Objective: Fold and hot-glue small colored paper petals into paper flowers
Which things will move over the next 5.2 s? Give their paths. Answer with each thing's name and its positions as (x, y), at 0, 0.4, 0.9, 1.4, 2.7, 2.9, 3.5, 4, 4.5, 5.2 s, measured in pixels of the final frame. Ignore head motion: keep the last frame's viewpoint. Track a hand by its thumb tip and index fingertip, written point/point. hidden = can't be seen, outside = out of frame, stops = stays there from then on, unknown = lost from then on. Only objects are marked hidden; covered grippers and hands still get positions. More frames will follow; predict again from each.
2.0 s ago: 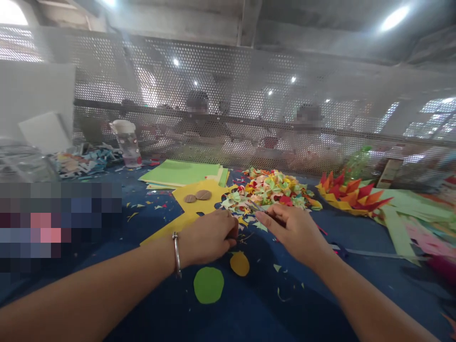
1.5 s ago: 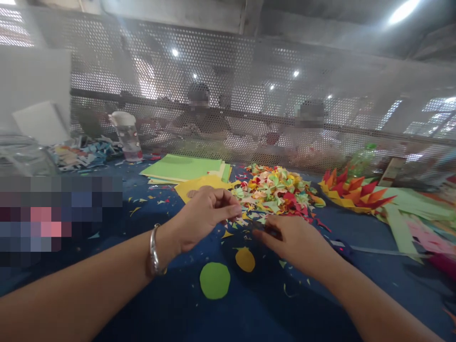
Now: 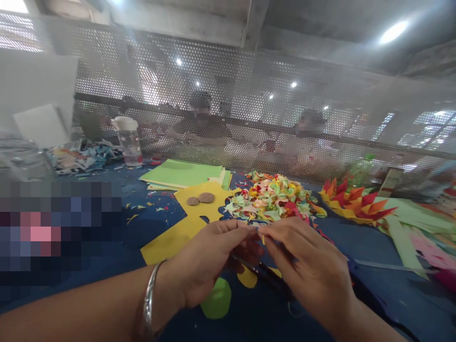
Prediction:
thin yellow paper strip: (263, 239) (256, 250) hidden hidden (263, 253) (262, 255) (256, 242) (249, 231) hidden hidden
left hand: (260, 226)/(259, 246) (260, 226)/(261, 237) (258, 229)/(253, 236) (258, 231)/(256, 244) (267, 237)/(248, 230) (266, 239)/(248, 231) (259, 225)/(242, 225) (268, 237)/(243, 220) (262, 245)/(248, 220) (263, 250)/(253, 221)
right hand: (268, 238)/(258, 236) (265, 251)/(251, 244) (260, 252)/(249, 249) (261, 240)/(255, 240) (260, 233)/(257, 235) (260, 231)/(258, 236) (263, 243)/(253, 235) (259, 242)/(255, 244) (254, 241)/(253, 241) (257, 237)/(258, 224)

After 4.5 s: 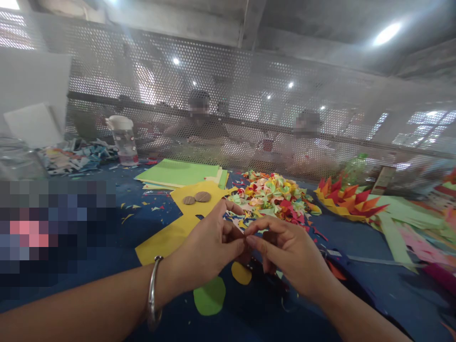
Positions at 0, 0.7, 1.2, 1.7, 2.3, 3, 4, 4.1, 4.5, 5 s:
left hand: (255, 242)/(242, 218) (255, 247)/(246, 219) (255, 245)/(242, 218) (256, 245)/(242, 218) (253, 250)/(245, 221) (264, 243)/(248, 222) (264, 246)/(247, 221) (262, 243)/(246, 221) (257, 234)/(243, 219) (259, 239)/(245, 224)
right hand: (247, 238)/(247, 238) (249, 234)/(251, 221) (250, 235)/(251, 227) (249, 233)/(249, 233) (247, 237)/(251, 245) (252, 233)/(256, 241) (255, 229)/(257, 236) (259, 223)/(259, 229) (256, 229)/(257, 231) (253, 227)/(253, 234)

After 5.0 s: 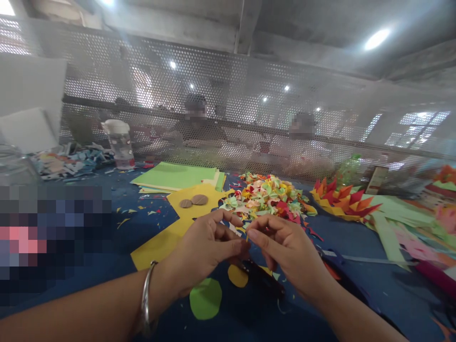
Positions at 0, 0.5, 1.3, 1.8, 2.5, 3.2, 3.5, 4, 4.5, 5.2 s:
left hand: (254, 241)/(241, 226) (256, 244)/(242, 229) (250, 243)/(242, 230) (251, 242)/(241, 226) (258, 250)/(240, 225) (259, 243)/(243, 231) (255, 246)/(244, 235) (234, 214)/(225, 212) (227, 206)/(220, 205) (220, 202)/(213, 202)
right hand: (248, 230)/(248, 236) (249, 228)/(249, 235) (249, 229)/(250, 237) (248, 229)/(249, 237) (247, 233)/(248, 240) (251, 225)/(255, 243) (249, 229)/(250, 239) (247, 262)/(253, 265) (263, 238)/(264, 242) (247, 222)/(245, 214)

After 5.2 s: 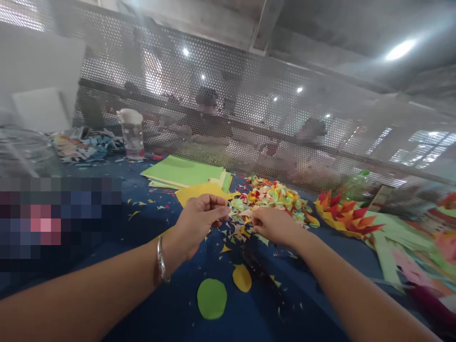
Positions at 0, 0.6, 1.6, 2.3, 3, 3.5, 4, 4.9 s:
thin yellow paper strip: hidden hidden hidden (252, 241) (250, 253) hidden hidden (241, 257)
thin blue stick: hidden (259, 216) (258, 230) hidden hidden hidden hidden hidden
left hand: (234, 209)/(227, 208) (234, 210)/(226, 211) (251, 237)/(242, 228) (251, 223)/(245, 237) (255, 238)/(259, 232) (249, 242)/(262, 232) (244, 236)/(244, 245) (250, 245)/(242, 252)
right hand: (253, 228)/(251, 220) (274, 219)/(273, 222) (272, 230)/(271, 236) (277, 235)/(275, 240) (276, 237)/(275, 241) (275, 236)/(280, 251) (273, 240)/(280, 254) (272, 244)/(276, 253)

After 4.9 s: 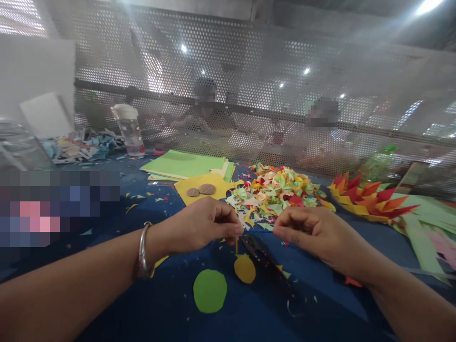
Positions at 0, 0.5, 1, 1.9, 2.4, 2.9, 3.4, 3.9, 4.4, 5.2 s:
thin yellow paper strip: (237, 246) (236, 242) (242, 244) (237, 242) (237, 238) (237, 234) hidden hidden hidden hidden
left hand: (247, 231)/(239, 240) (246, 236)/(245, 227) (250, 229)/(249, 230) (245, 232)/(244, 226) (243, 236)/(243, 220) (244, 226)/(243, 216) (241, 232)/(246, 210) (246, 232)/(244, 220) (240, 235)/(239, 225) (237, 236)/(239, 233)

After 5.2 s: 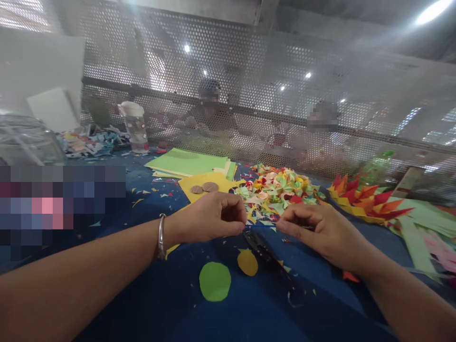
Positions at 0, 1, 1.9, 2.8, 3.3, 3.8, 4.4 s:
thin blue stick: (264, 224) (261, 220) hidden (255, 231) (273, 246) (276, 229) (280, 206)
left hand: (242, 229)/(244, 227) (246, 218)/(240, 214) (216, 228)/(223, 230) (249, 230)/(253, 227) (246, 220)/(249, 222) (254, 221)/(251, 217) (253, 221)/(251, 212)
right hand: (278, 223)/(286, 237) (285, 217)/(294, 232) (279, 232)/(289, 244) (261, 236)/(263, 247) (281, 241)/(280, 249) (286, 252)/(284, 256) (279, 227)/(283, 226)

